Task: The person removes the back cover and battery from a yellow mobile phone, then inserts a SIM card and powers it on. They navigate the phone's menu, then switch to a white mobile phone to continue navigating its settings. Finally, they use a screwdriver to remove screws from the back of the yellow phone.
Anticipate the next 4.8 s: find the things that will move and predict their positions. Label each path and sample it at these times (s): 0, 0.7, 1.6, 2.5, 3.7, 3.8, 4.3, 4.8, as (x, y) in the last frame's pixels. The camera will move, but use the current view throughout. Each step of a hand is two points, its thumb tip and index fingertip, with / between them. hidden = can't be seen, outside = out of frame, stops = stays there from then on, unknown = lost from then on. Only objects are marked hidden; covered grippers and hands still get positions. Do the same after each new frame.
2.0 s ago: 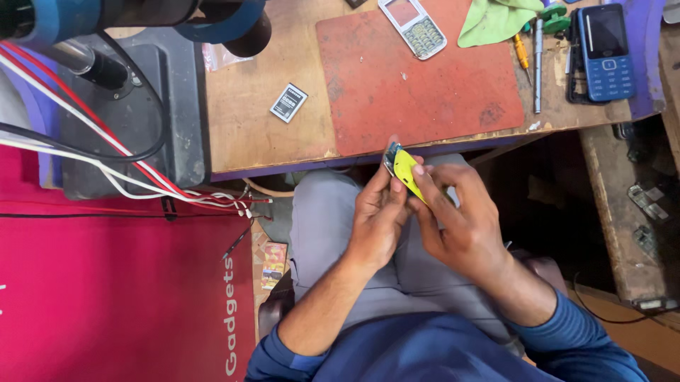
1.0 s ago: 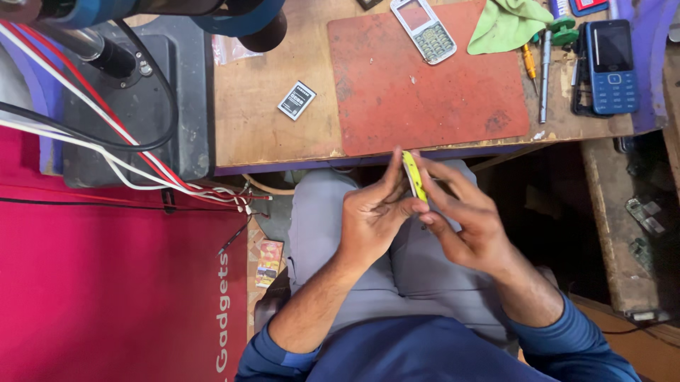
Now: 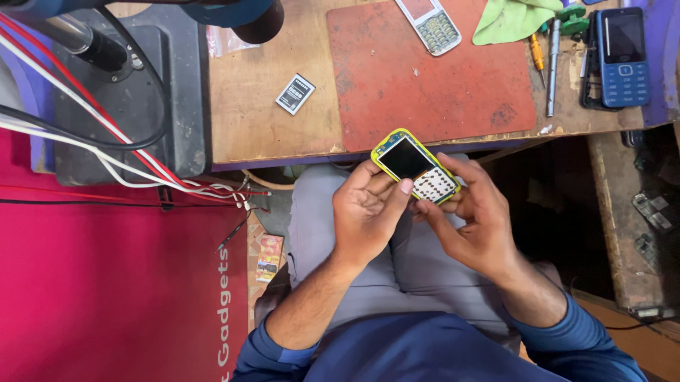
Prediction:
yellow mobile phone: (415, 169) (410, 170) (290, 165) (354, 184) (406, 200) (404, 199) (409, 171) (415, 167)
black and silver phone battery: (295, 93) (295, 93) (293, 98) (453, 121) (410, 210) (408, 208) hidden hidden
left hand: (405, 184)/(404, 158) (417, 187)/(420, 158) (286, 178)/(303, 127) (340, 192)/(386, 152) (394, 206)/(432, 176) (393, 208)/(428, 173) (409, 183)/(401, 148) (415, 187)/(406, 159)
right hand: (424, 204)/(440, 154) (436, 194)/(434, 180) (314, 120)/(289, 75) (457, 134)/(454, 92) (420, 210)/(426, 191) (417, 207)/(422, 192) (416, 206)/(407, 179) (430, 193)/(428, 183)

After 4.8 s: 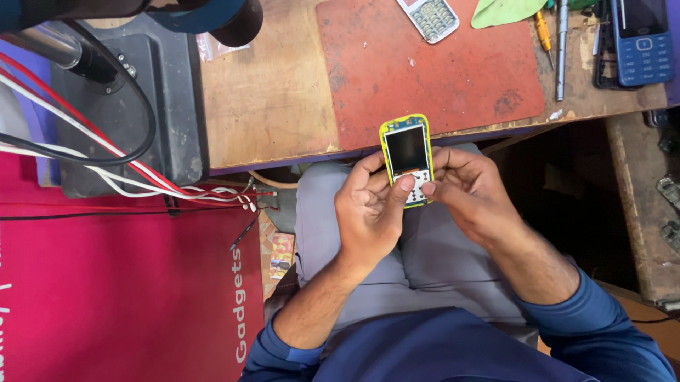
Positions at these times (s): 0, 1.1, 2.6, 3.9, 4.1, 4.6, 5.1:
yellow mobile phone: (408, 160) (422, 159) (418, 154) (418, 157) stops
left hand: (408, 180)/(398, 153) (415, 189)/(412, 144) (400, 167)/(413, 141) (401, 171)/(410, 141) (400, 171)/(411, 142) (402, 171)/(411, 143) (401, 173)/(412, 148)
right hand: (425, 186)/(422, 176) (436, 175)/(440, 176) (432, 169)/(437, 173) (434, 170)/(438, 178) stops

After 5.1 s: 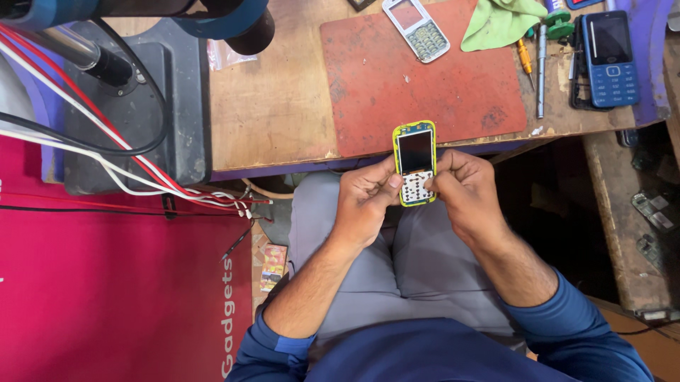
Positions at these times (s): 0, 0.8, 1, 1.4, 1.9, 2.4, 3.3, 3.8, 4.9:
yellow mobile phone: (415, 163) (416, 165) (416, 165) (416, 166) (416, 166) (416, 167) (398, 160) (390, 179) (407, 189)
left hand: (400, 175)/(411, 152) (400, 178)/(412, 154) (400, 178)/(412, 155) (400, 178)/(412, 156) (400, 178)/(412, 156) (400, 179)/(414, 159) (372, 172)/(391, 132) (366, 166)/(430, 164) (384, 175)/(426, 187)
right hand: (431, 178)/(435, 183) (432, 178)/(435, 184) (432, 179)/(435, 185) (432, 179)/(436, 184) (432, 179)/(435, 185) (431, 180)/(435, 185) (405, 204)/(415, 176) (395, 243)/(414, 183) (410, 238)/(412, 195)

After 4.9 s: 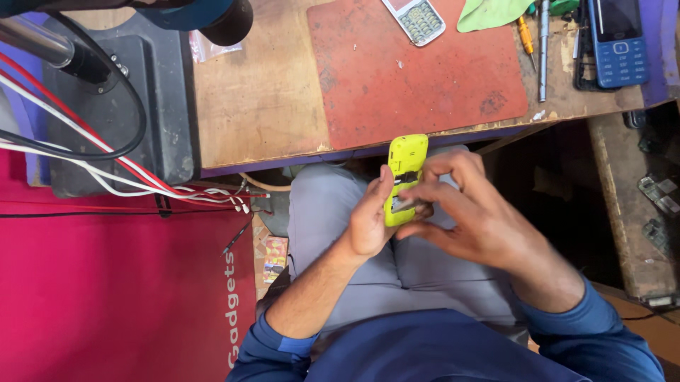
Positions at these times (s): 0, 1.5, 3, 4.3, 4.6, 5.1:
yellow mobile phone: (405, 179) (400, 176) (406, 177) (410, 164) (415, 166) (413, 175)
black and silver phone battery: hidden (427, 213) (407, 193) hidden hidden hidden
left hand: (380, 166)/(424, 177) (370, 160)/(426, 150) (380, 157)/(436, 153) (423, 187)/(420, 150) (421, 185)/(427, 165) (398, 188)/(383, 124)
right hand: (408, 231)/(408, 187) (449, 210)/(414, 178) (424, 189)/(420, 165) (433, 190)/(411, 171) (433, 187)/(413, 175) (438, 189)/(414, 181)

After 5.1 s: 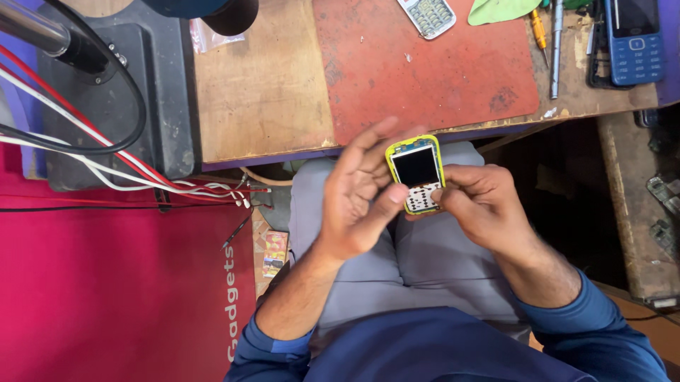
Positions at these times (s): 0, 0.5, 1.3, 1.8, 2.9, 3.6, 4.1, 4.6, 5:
yellow mobile phone: (416, 175) (415, 172) (398, 193) (398, 194) (415, 147) (411, 140) (409, 143) (411, 144) (405, 143)
left hand: (403, 189)/(389, 122) (410, 179)/(396, 147) (385, 176)/(402, 160) (387, 182)/(402, 143) (410, 172)/(407, 128) (405, 166)/(405, 123) stops
right hand: (442, 190)/(417, 181) (437, 185)/(415, 182) (425, 205)/(406, 196) (427, 205)/(402, 200) (425, 174)/(408, 156) (420, 164)/(404, 145) (417, 168)/(401, 148) stops

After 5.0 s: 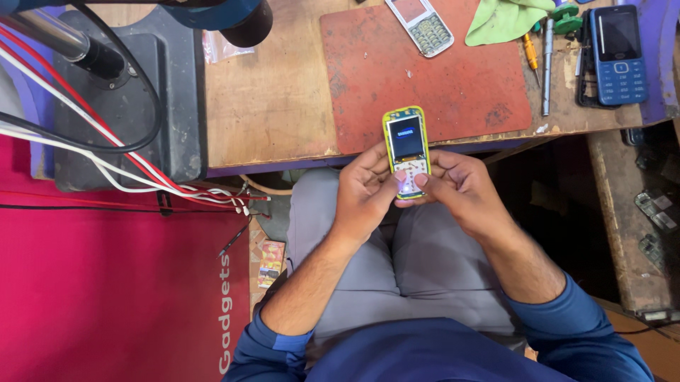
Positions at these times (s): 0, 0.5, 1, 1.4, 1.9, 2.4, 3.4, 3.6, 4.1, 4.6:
left hand: (405, 172)/(405, 138) (399, 170)/(397, 138) (401, 172)/(400, 140) (392, 168)/(390, 140) (392, 169)/(392, 138) (402, 174)/(404, 142) (406, 176)/(406, 144) (408, 174)/(407, 143) (409, 176)/(400, 138) (406, 179)/(405, 145)
right hand: (418, 176)/(403, 162) (418, 177)/(408, 156) (418, 177)/(407, 160) (424, 172)/(411, 158) (437, 162)/(429, 152) (446, 161)/(441, 149) stops

